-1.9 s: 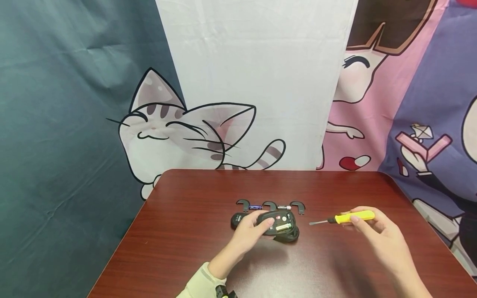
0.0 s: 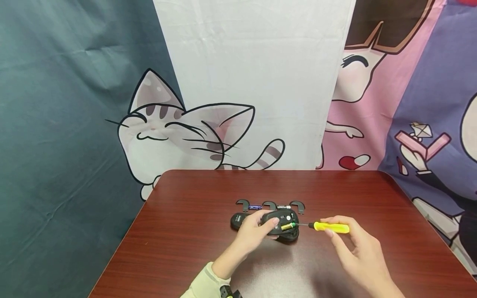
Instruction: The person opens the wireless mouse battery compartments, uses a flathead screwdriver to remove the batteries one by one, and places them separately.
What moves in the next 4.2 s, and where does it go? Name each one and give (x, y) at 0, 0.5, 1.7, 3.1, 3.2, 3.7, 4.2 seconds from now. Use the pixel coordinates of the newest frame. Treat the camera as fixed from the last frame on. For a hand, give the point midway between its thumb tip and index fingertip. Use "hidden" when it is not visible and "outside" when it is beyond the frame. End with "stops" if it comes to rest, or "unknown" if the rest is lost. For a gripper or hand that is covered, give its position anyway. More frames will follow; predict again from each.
right hand: (326, 229) (318, 233) (339, 220) (333, 226) stops

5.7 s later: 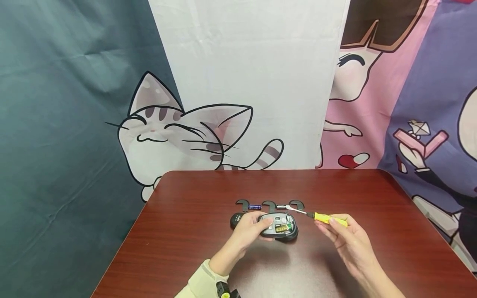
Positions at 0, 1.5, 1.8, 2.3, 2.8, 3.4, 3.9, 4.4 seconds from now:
yellow-handled flathead screwdriver: (317, 216) (328, 206) (336, 206) (341, 207) stops
right hand: (332, 220) (335, 211) (342, 212) (347, 211) (347, 213) (344, 215) (341, 207) (335, 210)

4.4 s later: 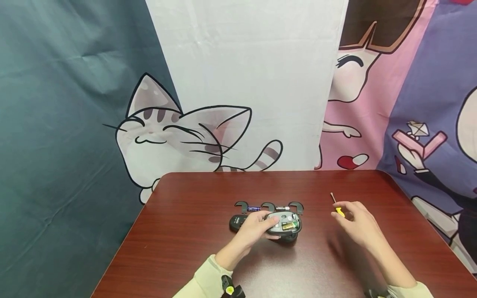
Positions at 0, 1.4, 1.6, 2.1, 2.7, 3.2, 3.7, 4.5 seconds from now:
black wireless mouse: (283, 223) (288, 224) (288, 224) (290, 225) (294, 225) (299, 223) (305, 224) (311, 228)
gold and green battery: (289, 226) (294, 227) (295, 228) (298, 228) (303, 229) (308, 225) (315, 221) (318, 209)
left hand: (280, 219) (286, 220) (286, 220) (288, 220) (291, 220) (294, 219) (298, 221) (306, 224)
right hand: (334, 211) (308, 228) (306, 229) (306, 231) (309, 231) (317, 228) (325, 223) (327, 211)

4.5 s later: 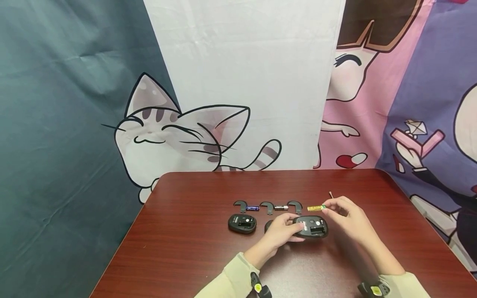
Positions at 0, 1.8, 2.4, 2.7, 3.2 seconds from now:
black wireless mouse: (309, 227) hidden (320, 232) (321, 232) (324, 234)

